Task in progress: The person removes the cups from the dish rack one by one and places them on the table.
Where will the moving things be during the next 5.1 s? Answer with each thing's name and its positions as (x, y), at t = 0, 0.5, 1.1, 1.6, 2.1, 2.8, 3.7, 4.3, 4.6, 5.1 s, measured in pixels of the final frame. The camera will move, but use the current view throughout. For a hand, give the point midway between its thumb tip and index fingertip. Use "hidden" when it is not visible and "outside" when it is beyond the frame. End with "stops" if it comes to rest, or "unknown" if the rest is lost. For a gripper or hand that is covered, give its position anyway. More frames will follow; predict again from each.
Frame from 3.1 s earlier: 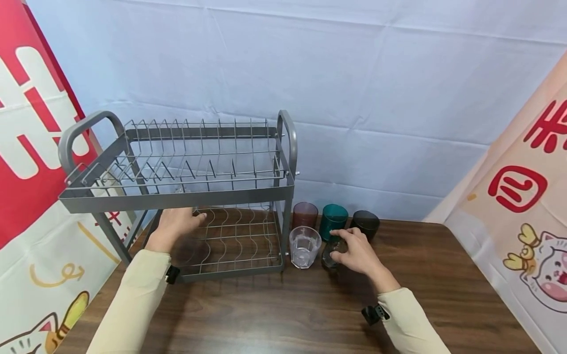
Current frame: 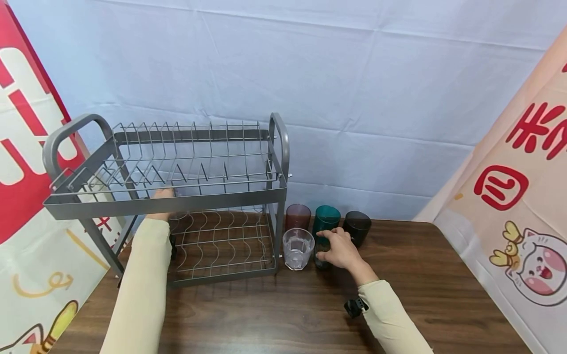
small clear glass: hidden hidden (182, 212) (188, 220) (196, 227) (206, 236) (229, 255) (248, 265) (253, 267) (264, 274)
left hand: (182, 198) (183, 190) (191, 196) (198, 203) (207, 217) (217, 227) (238, 247) (252, 258) (255, 259) (262, 271)
right hand: (323, 243) (326, 240) (330, 247) (328, 253) (326, 261) (322, 274) (314, 276) (311, 274) (309, 275) (306, 275)

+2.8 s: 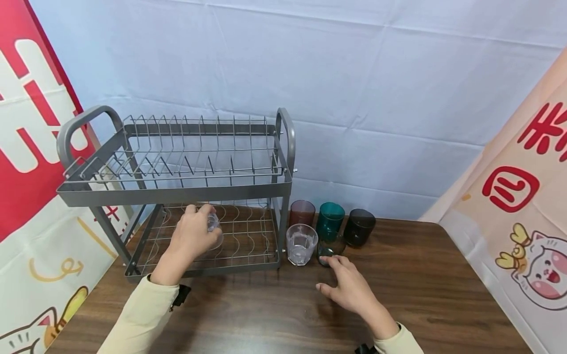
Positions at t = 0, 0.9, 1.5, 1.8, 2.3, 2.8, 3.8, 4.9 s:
small clear glass: (212, 229) (233, 248) (251, 258) (257, 260) (267, 267) (277, 270) (285, 276) (311, 282)
left hand: (222, 220) (242, 241) (256, 252) (259, 253) (265, 265) (270, 271) (277, 279) (300, 285)
right hand: (325, 270) (317, 271) (314, 269) (311, 270) (308, 270) (306, 269) (303, 272) (321, 275)

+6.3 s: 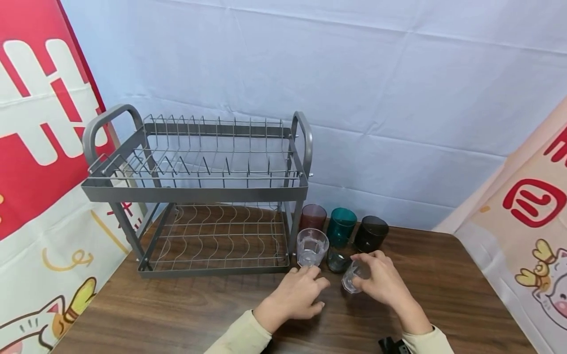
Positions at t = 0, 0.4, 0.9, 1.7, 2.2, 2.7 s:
small clear glass: (356, 276) (359, 270) (363, 264) (366, 260) stops
right hand: (358, 269) (361, 262) (365, 256) (369, 250) (371, 250) (374, 256)

